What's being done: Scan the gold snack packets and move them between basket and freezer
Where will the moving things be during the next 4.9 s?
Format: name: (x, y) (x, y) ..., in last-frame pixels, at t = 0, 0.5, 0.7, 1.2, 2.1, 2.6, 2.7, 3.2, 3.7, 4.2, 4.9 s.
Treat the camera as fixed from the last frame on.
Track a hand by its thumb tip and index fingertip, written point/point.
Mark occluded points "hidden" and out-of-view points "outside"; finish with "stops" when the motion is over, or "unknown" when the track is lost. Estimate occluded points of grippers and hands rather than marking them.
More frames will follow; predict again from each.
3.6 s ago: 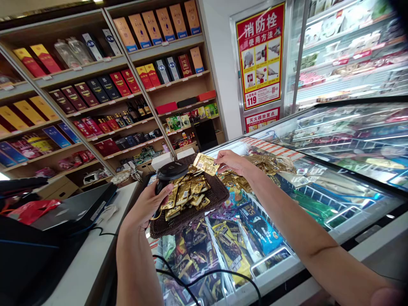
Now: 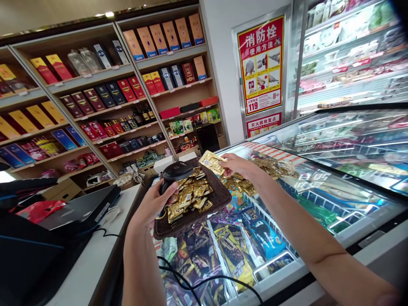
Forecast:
black barcode scanner: (174, 173) (176, 172) (177, 173) (180, 173) (163, 176) (143, 184) (139, 185) (143, 183) (166, 174) (180, 176) (183, 178)
gold snack packet: (212, 162) (214, 161) (215, 162) (213, 162) (228, 176) hidden hidden hidden hidden hidden hidden
gold snack packet: hidden hidden hidden hidden hidden hidden hidden (198, 189) (224, 167) (228, 168) (228, 171)
left hand: (180, 184)/(177, 190) (181, 183)/(178, 189) (182, 182)/(179, 189) (186, 183)/(180, 191) (169, 185)/(166, 192) (149, 189)/(149, 198) (146, 190)/(147, 199) (149, 189)/(150, 197) (170, 186)/(169, 192) (183, 187)/(179, 193) (185, 189)/(181, 195)
right hand: (219, 164)/(219, 163) (219, 163)/(218, 160) (220, 163)/(219, 160) (220, 164)/(218, 161) (234, 181)/(232, 180) (195, 186)/(206, 188) (182, 194)/(197, 195) (198, 189)/(200, 182) (220, 156)/(222, 157) (223, 157)/(226, 159) (221, 158)/(223, 161)

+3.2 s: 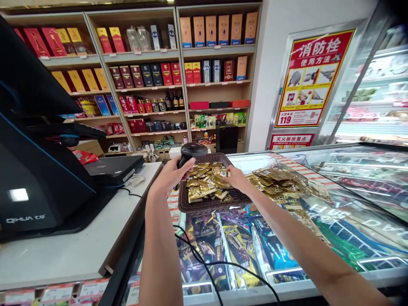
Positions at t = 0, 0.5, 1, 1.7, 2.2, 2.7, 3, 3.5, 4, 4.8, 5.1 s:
black barcode scanner: (192, 152) (211, 152) (223, 157) (225, 159) (233, 163) (233, 162) (233, 162) (211, 154) (192, 155) (205, 151) (215, 151)
gold snack packet: (222, 178) (256, 164) (260, 166) (259, 170) (259, 170) (259, 170) (260, 170) hidden hidden hidden hidden
gold snack packet: hidden hidden hidden hidden hidden hidden hidden hidden hidden (242, 170) (249, 164)
left hand: (198, 158)/(192, 167) (214, 162)/(207, 169) (226, 167)/(217, 172) (228, 169)/(218, 175) (236, 172)/(227, 176) (236, 172)/(225, 176) (237, 171)/(225, 176) (215, 163)/(207, 169) (197, 161)/(190, 169) (208, 159)/(201, 167) (220, 161)/(210, 167)
right hand: (222, 178)/(224, 172) (256, 153)/(257, 154) (258, 155)/(260, 157) (255, 155)/(256, 159) (255, 156)/(257, 160) (255, 156)/(256, 160) (256, 156)/(258, 161) (283, 166)/(290, 166) (226, 175)/(228, 174) (239, 169)/(246, 172) (250, 164)/(254, 163)

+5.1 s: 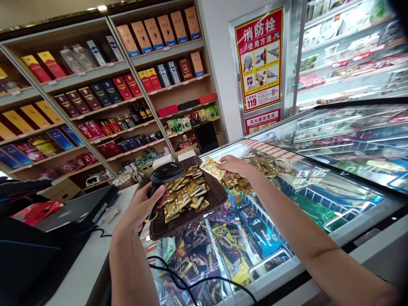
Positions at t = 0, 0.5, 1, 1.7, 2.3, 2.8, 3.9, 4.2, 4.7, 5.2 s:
black barcode scanner: (164, 174) (180, 177) (185, 175) (186, 176) (175, 174) (154, 181) (155, 178) (169, 177) (176, 177) (179, 178)
gold snack packet: hidden hidden hidden hidden hidden hidden (209, 173) (218, 169) stops
left hand: (168, 186)/(166, 191) (184, 189)/(180, 194) (189, 185)/(185, 189) (191, 186)/(186, 190) (181, 184)/(177, 189) (160, 188)/(158, 194) (159, 187)/(159, 194) (172, 189)/(170, 194) (179, 190)/(176, 194) (181, 191)/(179, 194)
right hand: (214, 168)/(218, 166) (217, 165)/(218, 165) (217, 164)/(218, 165) (216, 164)/(219, 165) (260, 154)/(270, 149) (226, 163)/(230, 161) (209, 170)/(211, 169) (213, 158)/(216, 162) (216, 160)/(217, 164) (215, 161)/(218, 165)

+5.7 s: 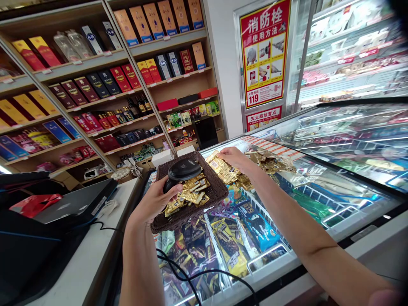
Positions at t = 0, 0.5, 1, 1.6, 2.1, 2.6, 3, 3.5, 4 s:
black barcode scanner: (182, 171) (184, 171) (178, 170) (163, 172) (143, 177) (153, 174) (162, 170) (165, 168) (169, 169)
gold snack packet: hidden hidden hidden hidden hidden (202, 176) (208, 178) (213, 145) (214, 158)
left hand: (183, 186)/(179, 190) (186, 186)/(182, 190) (181, 182)/(177, 189) (168, 183)/(165, 188) (149, 186)/(150, 192) (157, 185)/(158, 189) (167, 182)/(164, 186) (169, 180)/(167, 184) (173, 181)/(170, 186)
right hand: (217, 156)/(221, 160) (217, 156)/(220, 160) (253, 147)/(255, 149) (238, 155)/(241, 152) (193, 182)/(200, 177) (209, 180)/(211, 173) (213, 179)/(212, 181) (211, 162)/(211, 158) (218, 162)/(221, 169)

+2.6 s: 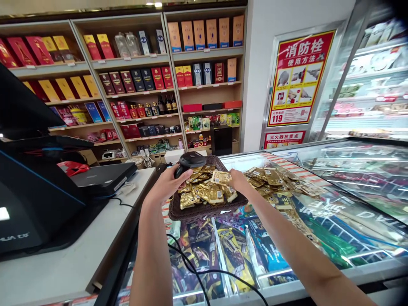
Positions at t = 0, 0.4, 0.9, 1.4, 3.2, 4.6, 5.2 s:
black barcode scanner: (191, 162) (198, 160) (201, 159) (205, 160) (206, 163) (218, 169) (220, 170)
gold snack packet: (221, 178) (228, 181) (243, 149) (242, 161) hidden hidden hidden
left hand: (195, 171)/(190, 176) (202, 171)/(195, 175) (205, 170)/(198, 174) (208, 172)/(202, 176) (209, 173)/(204, 178) (218, 180)/(211, 184) (220, 180)/(212, 186)
right hand: (227, 183)/(230, 177) (233, 183)/(231, 184) (237, 165)/(238, 162) (246, 166)/(248, 173) unknown

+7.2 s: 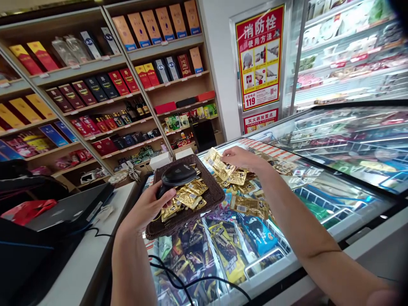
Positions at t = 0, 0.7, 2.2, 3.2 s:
black barcode scanner: (176, 177) (178, 177) (145, 183) (157, 177)
left hand: (178, 190)/(174, 197) (179, 190)/(175, 196) (148, 194)/(150, 200) (159, 192)/(159, 198)
right hand: (219, 161)/(222, 164) (220, 161)/(223, 164) (189, 200)/(182, 203) (203, 172)/(207, 173)

